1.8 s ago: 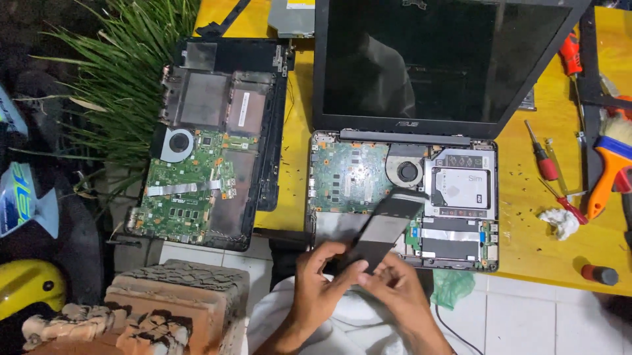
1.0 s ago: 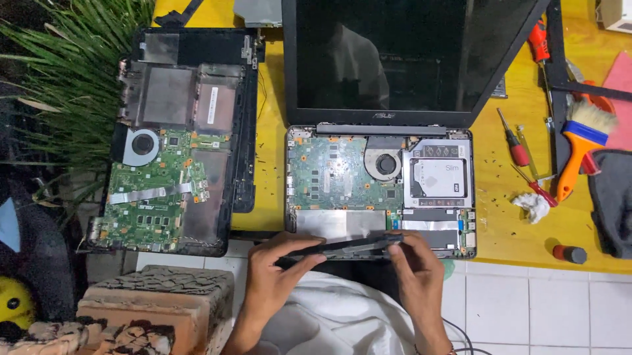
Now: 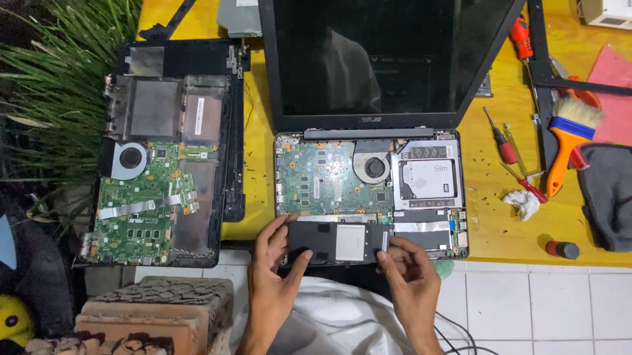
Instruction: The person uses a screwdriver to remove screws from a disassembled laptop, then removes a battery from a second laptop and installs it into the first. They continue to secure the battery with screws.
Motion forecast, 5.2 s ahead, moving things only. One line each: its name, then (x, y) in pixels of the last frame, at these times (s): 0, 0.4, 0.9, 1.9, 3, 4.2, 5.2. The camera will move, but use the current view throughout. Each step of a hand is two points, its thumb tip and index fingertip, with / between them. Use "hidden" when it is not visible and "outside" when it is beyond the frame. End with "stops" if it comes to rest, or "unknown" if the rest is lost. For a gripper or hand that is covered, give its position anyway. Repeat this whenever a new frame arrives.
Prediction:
left hand: (307, 253)/(284, 219) (305, 258)/(283, 221) (307, 259)/(284, 222) (311, 260)/(291, 229) (312, 254)/(290, 228) (316, 256)/(290, 226) (346, 251)/(362, 230)
right hand: (380, 256)/(390, 241) (379, 262)/(386, 243) (372, 262)/(389, 236) (367, 264)/(387, 236) (365, 257)/(374, 236) (364, 258)/(368, 238) (374, 253)/(374, 224)

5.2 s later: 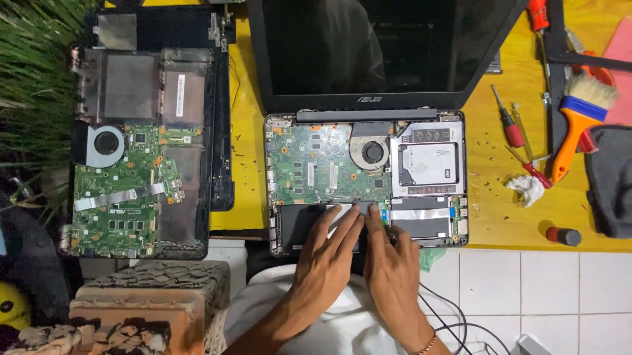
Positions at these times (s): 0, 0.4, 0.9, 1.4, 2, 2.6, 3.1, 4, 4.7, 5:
screwdriver with red and black handle: (509, 123) (509, 123) (509, 123) (509, 123) (512, 143) (515, 163) (500, 159) (526, 154) (530, 205) (516, 199)
left hand: (342, 239)/(360, 218) (346, 241)/(367, 218) (353, 246)/(370, 217) (358, 246)/(374, 217) (359, 245)/(374, 216) (370, 250)/(379, 216) (371, 255)/(375, 227) (371, 247)/(375, 229) stops
right hand: (372, 241)/(372, 211) (378, 244)/(376, 212) (382, 234)/(379, 214) (532, 135)/(536, 134) (572, 123)/(578, 125) (500, 167)/(508, 155) (498, 165)/(507, 152) (517, 163)/(515, 152) (514, 201)/(520, 190) (498, 192)/(505, 183)

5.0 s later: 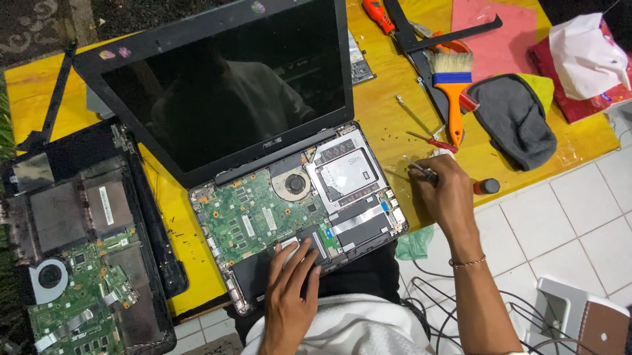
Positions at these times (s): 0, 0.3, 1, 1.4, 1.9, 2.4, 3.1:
screwdriver with red and black handle: (428, 174) (418, 171) (429, 172) (339, 266) (344, 283) (342, 280) (340, 275)
left hand: (318, 269)/(318, 251) (317, 269)/(317, 251) (320, 267)/(318, 252) (320, 282)/(315, 268) (312, 283)/(310, 282) (297, 267)/(303, 262) (290, 271)/(298, 266)
right hand: (412, 174)/(415, 163) (409, 174)/(409, 163) (422, 173)/(425, 166) (341, 270)/(338, 268) (326, 279)/(326, 282) (328, 286)/(315, 264) (334, 283)/(338, 265)

